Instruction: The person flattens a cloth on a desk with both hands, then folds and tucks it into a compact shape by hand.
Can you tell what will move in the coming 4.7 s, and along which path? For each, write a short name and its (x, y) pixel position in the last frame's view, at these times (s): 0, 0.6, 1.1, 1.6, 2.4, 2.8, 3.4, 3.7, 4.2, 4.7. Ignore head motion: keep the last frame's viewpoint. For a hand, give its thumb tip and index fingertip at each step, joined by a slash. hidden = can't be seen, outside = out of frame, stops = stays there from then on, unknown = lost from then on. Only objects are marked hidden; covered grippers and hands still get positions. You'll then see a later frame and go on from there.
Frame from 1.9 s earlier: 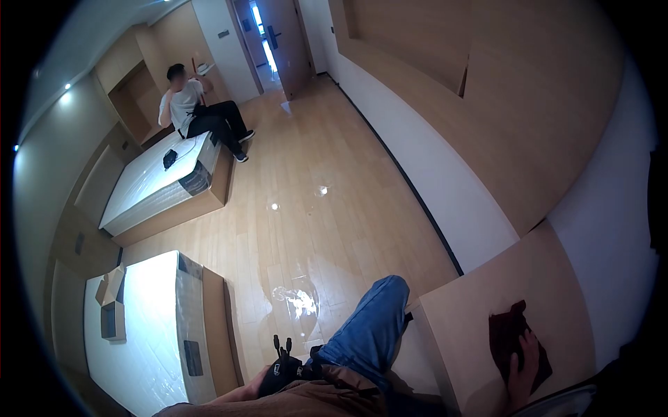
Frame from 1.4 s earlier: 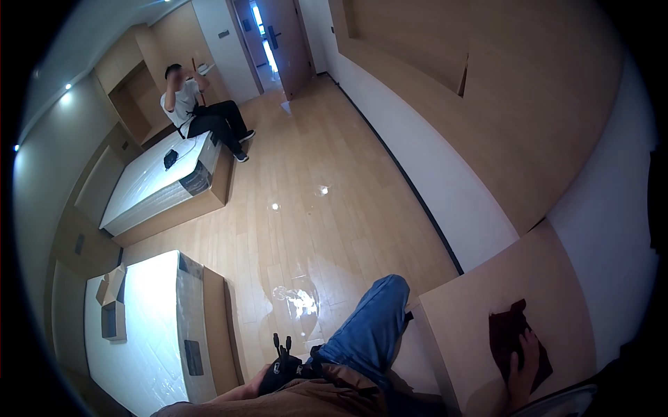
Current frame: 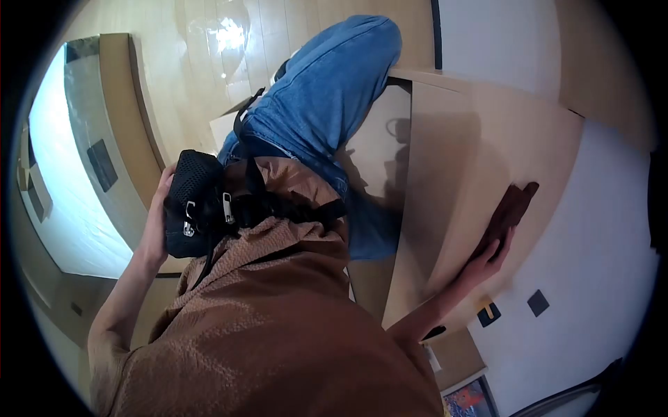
dark brown cloth: (505, 217) (505, 217) (505, 217) (505, 217) (495, 234) (490, 221) (489, 217) (491, 221) (487, 230) (494, 268)
left hand: (167, 176)/(191, 162) (172, 165)/(196, 160) (173, 164)/(197, 155) (196, 143)/(215, 142) (211, 143)/(208, 144) (495, 141)/(480, 137) (513, 409)/(519, 409) (516, 250)/(525, 255) (554, 183)/(557, 184) (558, 182)/(554, 182)
right hand: (498, 240)/(510, 228) (498, 243)/(510, 231) (499, 244)/(509, 231) (499, 244)/(509, 232) (485, 236)/(512, 223) (488, 237)/(506, 213) (492, 233)/(509, 215) (496, 234)/(510, 217) (475, 240)/(504, 218) (505, 257)/(513, 261)

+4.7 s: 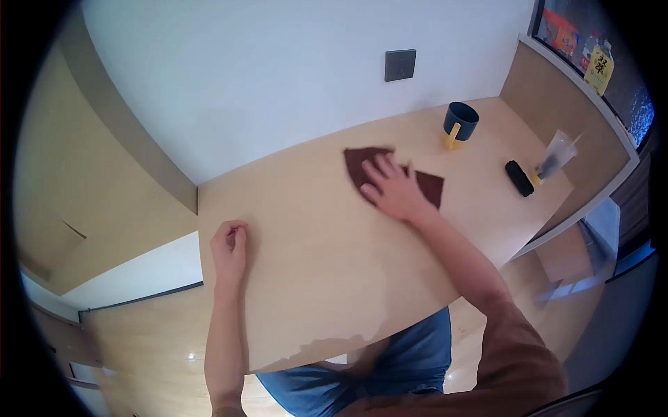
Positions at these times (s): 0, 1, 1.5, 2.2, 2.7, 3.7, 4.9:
dark brown cloth: (391, 179) (322, 255) (374, 187) (369, 205) (359, 225) (320, 282) (392, 164)
left hand: (240, 229)/(245, 227) (245, 231)/(248, 230) (249, 231)/(252, 229) (253, 232)/(257, 231) (307, 259)/(311, 248) (265, 242)/(269, 233) (271, 245)/(275, 240)
right hand: (365, 189)/(368, 163) (327, 301)/(299, 286) (356, 205)/(345, 186) (351, 203)/(347, 176) (356, 204)/(346, 177) (321, 320)/(292, 302) (374, 178)/(375, 159)

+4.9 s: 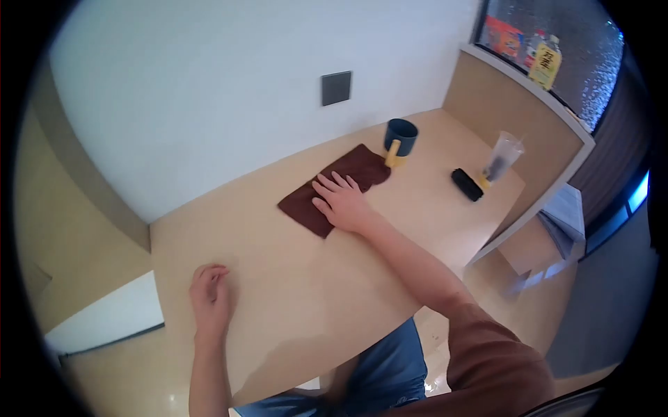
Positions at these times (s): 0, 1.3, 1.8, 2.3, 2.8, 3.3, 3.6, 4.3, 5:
dark brown cloth: (334, 188) (265, 282) (246, 283) (250, 272) (277, 279) (266, 280) (265, 279) (271, 278) (265, 278)
left hand: (221, 280)/(224, 275) (243, 282)/(237, 282) (216, 289)/(210, 287) (237, 299)/(216, 296) (265, 331)/(236, 311) (222, 279)/(221, 267) (237, 279)/(233, 274) (257, 296)/(252, 296) (239, 301)/(248, 293)
right hand: (316, 203)/(316, 185) (274, 255)/(279, 241) (275, 266)/(261, 243) (297, 254)/(292, 237) (322, 246)/(322, 244) (272, 258)/(261, 241) (277, 309)/(262, 284) (296, 267)/(293, 264) (284, 293)/(283, 283)

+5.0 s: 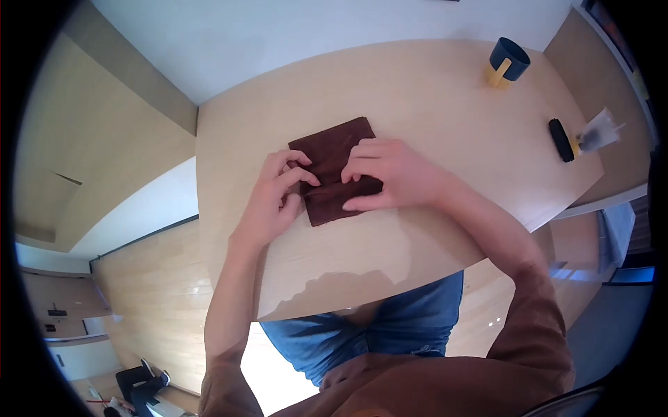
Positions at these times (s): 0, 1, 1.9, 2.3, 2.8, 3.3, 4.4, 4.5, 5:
dark brown cloth: (335, 172) (327, 180) (324, 174) (338, 171) (340, 173) (345, 181) (328, 220) (337, 181) (327, 196)
left hand: (294, 196)/(308, 187) (272, 178)/(261, 177) (287, 161)/(277, 131) (285, 160)/(283, 133) (297, 176)/(296, 146) (310, 195)/(297, 183) (254, 164)/(257, 160) (250, 166)/(254, 162) (250, 171)/(254, 173)
right hand: (355, 195)/(357, 182) (366, 171)/(363, 172) (351, 174)/(357, 165) (369, 128)/(375, 130) (361, 145)/(367, 132) (370, 140)/(376, 132) (348, 260)/(310, 233) (352, 199)/(324, 168) (339, 233)/(308, 206)

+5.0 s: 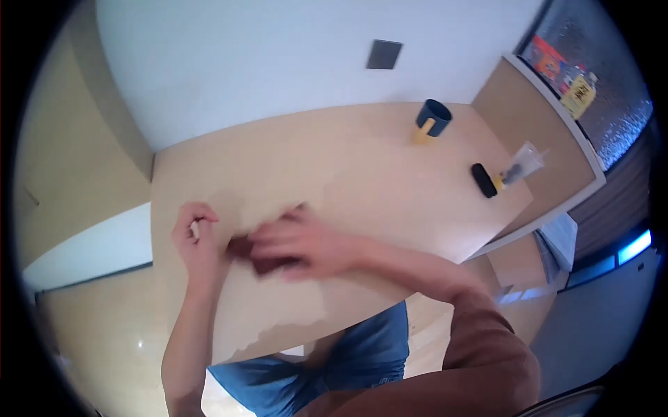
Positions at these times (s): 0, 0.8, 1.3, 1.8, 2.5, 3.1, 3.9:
dark brown cloth: (273, 245) (350, 152) (327, 188) (311, 179) (286, 220) (284, 234) (285, 243)
left hand: (206, 221)/(210, 223) (206, 222)/(211, 225) (211, 225)/(217, 230) (219, 227)/(225, 229) (261, 229)/(253, 217) (263, 225)/(243, 199) (255, 226)/(265, 211)
right hand: (286, 277)/(258, 254) (350, 166)/(348, 142) (342, 191)/(343, 181) (330, 195)/(324, 175) (298, 216)/(286, 196) (279, 234)/(284, 228) (293, 210)/(292, 209)

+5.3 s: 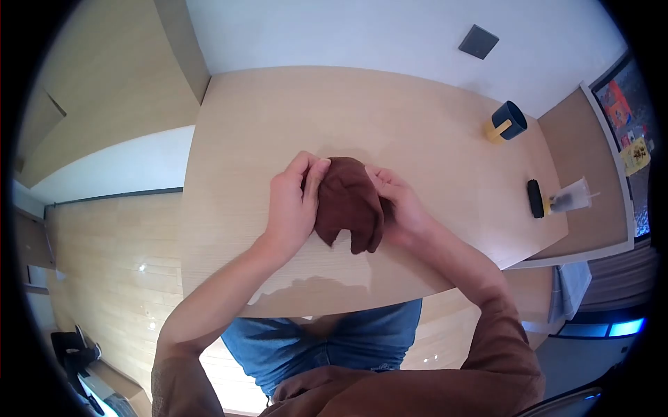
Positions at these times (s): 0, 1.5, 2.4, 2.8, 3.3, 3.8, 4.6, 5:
dark brown cloth: (348, 203) (361, 186) (347, 189) (349, 193) (344, 194) (345, 190) (365, 186) (375, 182)
left hand: (324, 160)/(323, 180) (330, 170)/(316, 167) (325, 208)/(316, 192) (323, 226)/(332, 202) (338, 171)/(338, 171) (318, 159)/(310, 166) (339, 196)/(326, 192) (357, 209)/(348, 225)
right hand: (364, 169)/(337, 171) (395, 146)/(376, 149) (350, 183)/(349, 153) (353, 194)/(344, 157) (346, 195)/(343, 156) (346, 190)/(353, 150) (385, 149)/(347, 152) (403, 140)/(372, 141)

